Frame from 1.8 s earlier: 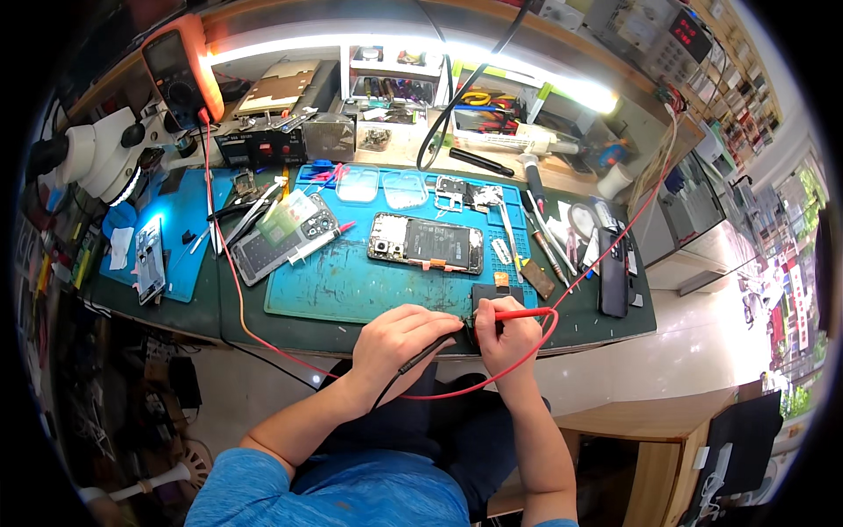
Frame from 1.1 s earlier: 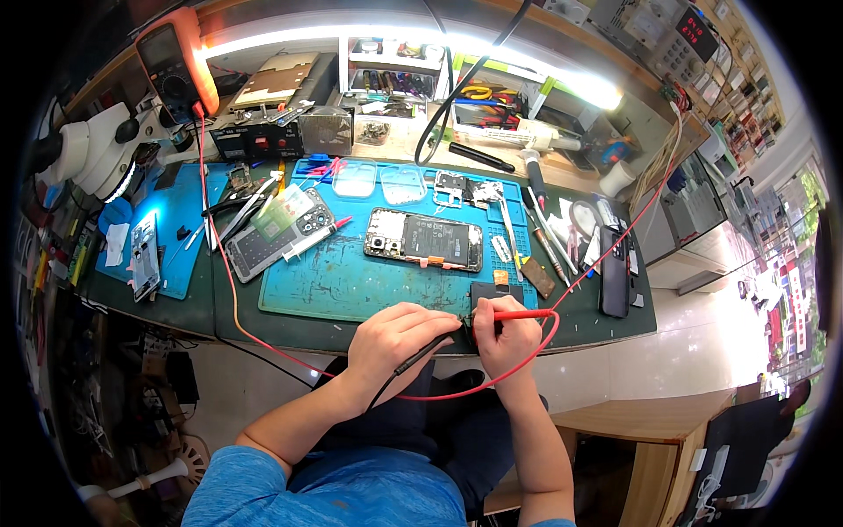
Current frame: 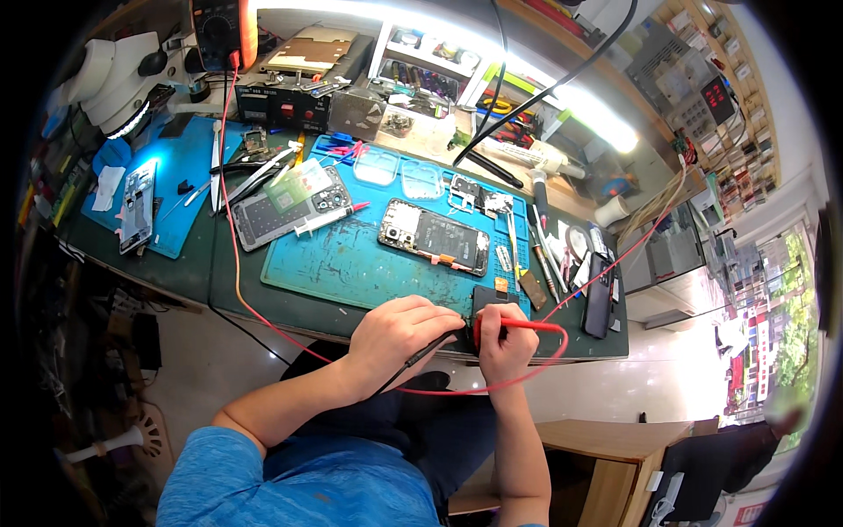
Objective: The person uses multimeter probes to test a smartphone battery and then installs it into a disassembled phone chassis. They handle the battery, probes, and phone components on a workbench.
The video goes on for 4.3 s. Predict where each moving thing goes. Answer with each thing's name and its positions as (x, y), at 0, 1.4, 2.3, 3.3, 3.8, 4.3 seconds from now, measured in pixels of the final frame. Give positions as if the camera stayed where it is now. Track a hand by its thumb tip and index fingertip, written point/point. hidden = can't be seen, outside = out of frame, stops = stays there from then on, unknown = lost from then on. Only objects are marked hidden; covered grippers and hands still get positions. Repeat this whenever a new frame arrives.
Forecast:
red multimeter probe: (523, 324) (441, 406) (444, 408) (435, 399) (437, 321) (431, 325)
black multimeter probe: (429, 348) (414, 412) (421, 411) (398, 410) (395, 312) (390, 315)
left hand: (444, 342)/(456, 326) (444, 388)/(458, 375) (448, 391)/(469, 377) (443, 375)/(453, 368) (439, 298)/(427, 295) (426, 301)/(422, 295)
right hand: (488, 307)/(487, 317) (445, 230)/(444, 224) (439, 255)/(447, 244) (458, 265)/(465, 259) (456, 262)/(463, 257) (473, 231)/(478, 223)

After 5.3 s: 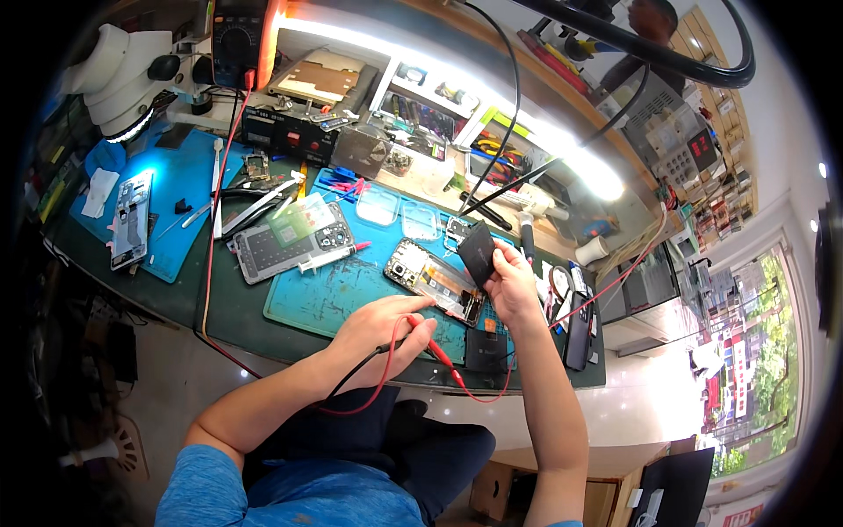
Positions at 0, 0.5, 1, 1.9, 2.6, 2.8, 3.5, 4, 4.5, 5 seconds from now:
red multimeter probe: (436, 349) (450, 451) (443, 451) (498, 415) (481, 341) (473, 342) (520, 385) (529, 369) (511, 374) (509, 379)
black multimeter probe: (393, 345) (389, 482) (378, 485) (354, 420) (373, 414) (355, 427) (372, 424) (400, 416) (413, 409) (417, 405)
larger black phone battery: (478, 254) (421, 329) stops
left hand: (424, 330)/(425, 322) (450, 463)/(446, 437) (442, 464)/(441, 439) (383, 402)/(390, 380) (400, 408)/(402, 365) (395, 413)/(396, 368) (402, 420)/(421, 394) (429, 399)/(445, 379) (437, 387)/(451, 369) (441, 386)/(451, 369)
right hand: (494, 249)/(484, 239) (447, 310)/(439, 304) (451, 307)/(461, 263) (474, 420)/(462, 397) (470, 336)/(448, 341) (448, 333)/(435, 338) (500, 370)/(498, 367) (506, 353)/(495, 361) (475, 351)/(480, 366) (472, 353)/(482, 365)

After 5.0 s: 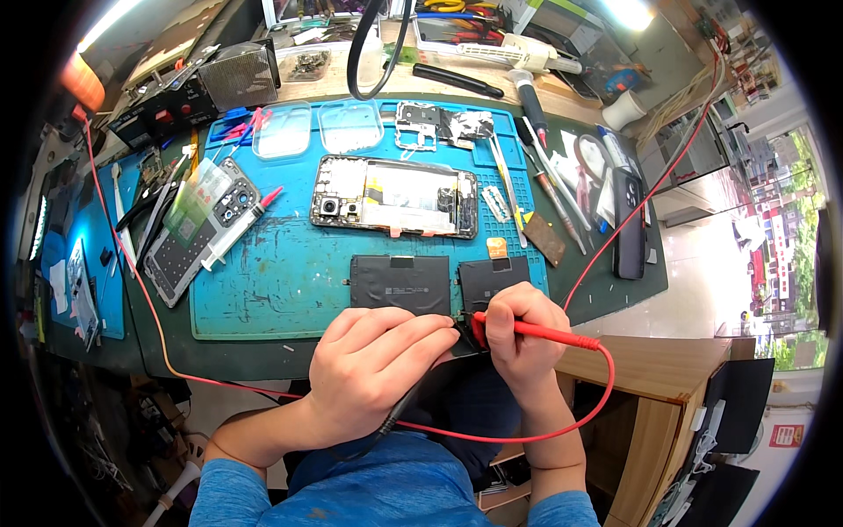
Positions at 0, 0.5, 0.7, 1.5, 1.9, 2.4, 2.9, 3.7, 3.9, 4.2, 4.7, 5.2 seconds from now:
red multimeter probe: (537, 331) (543, 335) (563, 366) (547, 322) (584, 325) (558, 325) (536, 332) (531, 334) (520, 331) (516, 316) (536, 320) (532, 326)
black multimeter probe: (407, 395) (413, 385) (414, 392) (420, 409) (400, 379) (402, 373) (403, 380) (410, 384) (406, 381) (413, 357) (407, 361) (411, 370)
left hand: (438, 357)/(448, 333) (444, 352)/(450, 331) (455, 358)/(465, 335) (434, 378)/(463, 357) (437, 353)/(439, 342) (433, 345)/(436, 335) (433, 346)/(438, 335) (436, 349)/(444, 333) (433, 345)/(440, 336) stops
right hand: (476, 301)/(496, 313) (485, 306)/(498, 316) (513, 354)/(510, 356) (491, 292)/(497, 306) (551, 295)/(537, 305) (509, 293)/(508, 314) (473, 298)/(491, 317) (468, 299)/(487, 316) (464, 300)/(481, 318) (465, 291)/(480, 310) (486, 288)/(491, 306) (481, 295)/(489, 311)

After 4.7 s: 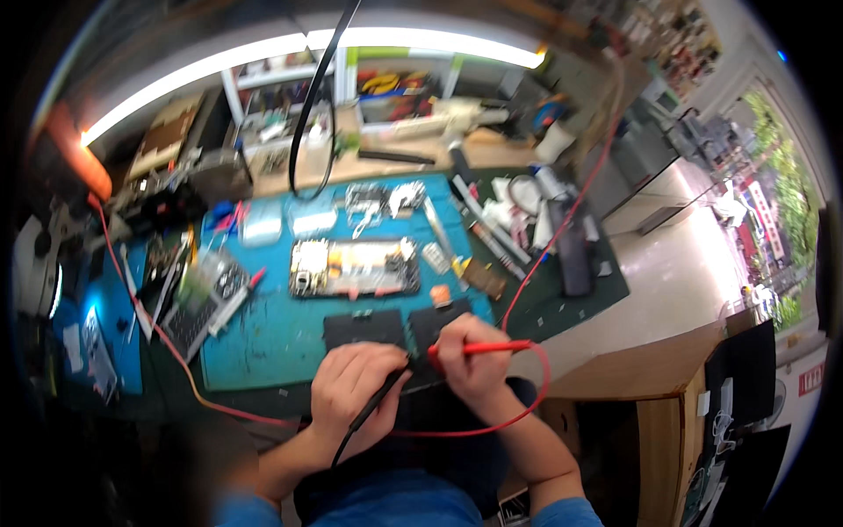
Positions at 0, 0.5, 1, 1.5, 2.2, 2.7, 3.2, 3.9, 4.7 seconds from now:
red multimeter probe: (485, 348) (480, 353) (479, 352) (501, 353) (400, 366) (397, 383) (396, 386) (393, 386) (376, 378)
black multimeter probe: (377, 397) (380, 403) (382, 409) (403, 429) (289, 416) (286, 421) (288, 422) (288, 424) (279, 406)
left hand: (398, 373)/(400, 363) (398, 377)/(399, 368) (401, 379)/(402, 365) (412, 393)/(409, 377) (313, 393)/(305, 381) (311, 399)/(306, 384) (312, 402)/(305, 384) (314, 400)/(307, 384) (309, 394)/(304, 382)
right hand: (434, 329)/(444, 343) (429, 335)/(441, 348) (427, 334)/(443, 347) (459, 339)/(461, 357) (341, 352)/(360, 362) (338, 365)/(359, 369) (337, 367)/(358, 370) (337, 366)/(356, 370) (329, 356)/(348, 367)

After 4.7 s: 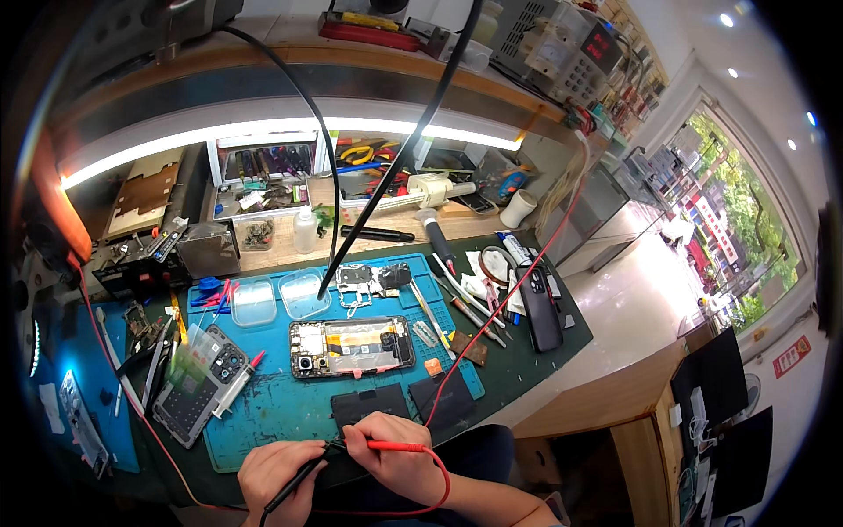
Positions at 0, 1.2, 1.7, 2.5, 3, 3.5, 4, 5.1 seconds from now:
red multimeter probe: (389, 445) (407, 439) (415, 434) (399, 425) (395, 427) (389, 422) (401, 421) (390, 420)
black multimeter probe: (296, 480) (306, 477) (307, 480) (306, 470) (303, 471) (299, 459) (305, 472) (303, 469)
left hand: (324, 466)/(319, 455) (330, 463)/(324, 450) (326, 459)/(320, 446) (323, 447)/(317, 431) stops
right hand: (342, 430)/(360, 438) (353, 424)/(368, 435) (354, 424)/(369, 426) (342, 410)/(361, 416) (339, 411)/(356, 419) (342, 407)/(353, 412) (345, 407)/(361, 414) (343, 407)/(354, 411)

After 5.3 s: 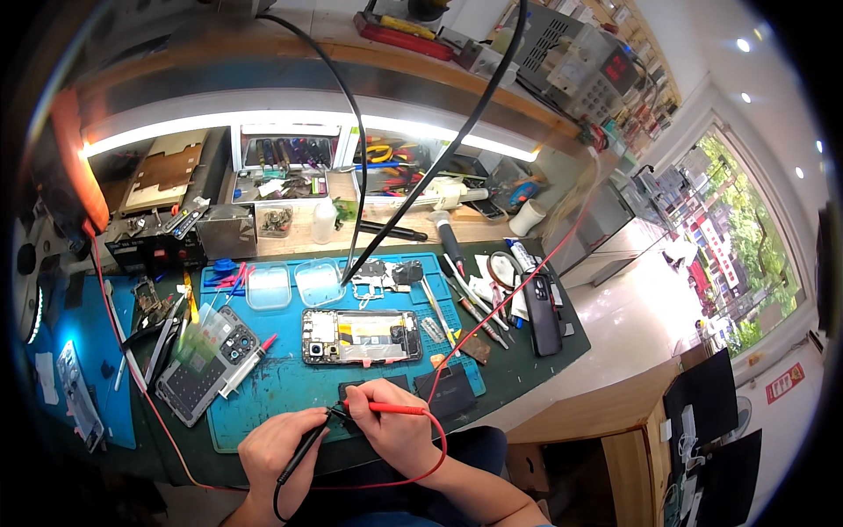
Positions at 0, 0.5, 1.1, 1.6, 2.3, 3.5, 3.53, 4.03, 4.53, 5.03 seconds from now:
red multimeter probe: (390, 408) (383, 408) (394, 406) (397, 409) (381, 405) (500, 397) (503, 392) (475, 387) stops
black multimeter probe: (302, 449) (298, 449) (302, 452) (306, 454) (300, 447) (398, 470) (400, 468) (401, 459) (410, 458) (409, 457)
left hand: (323, 432)/(319, 421) (320, 433)/(315, 420) (322, 429)/(320, 415) (323, 432)/(321, 420) (321, 430)/(317, 418) (398, 440)/(405, 429) (404, 436)/(412, 425) (402, 433)/(404, 415) stops
right hand: (344, 394)/(355, 398) (341, 393)/(353, 399) (346, 390)/(358, 397) (348, 390)/(362, 399) (342, 391)/(352, 394) (456, 383)/(453, 393) (463, 376)/(460, 387) (426, 380)/(435, 388) stops

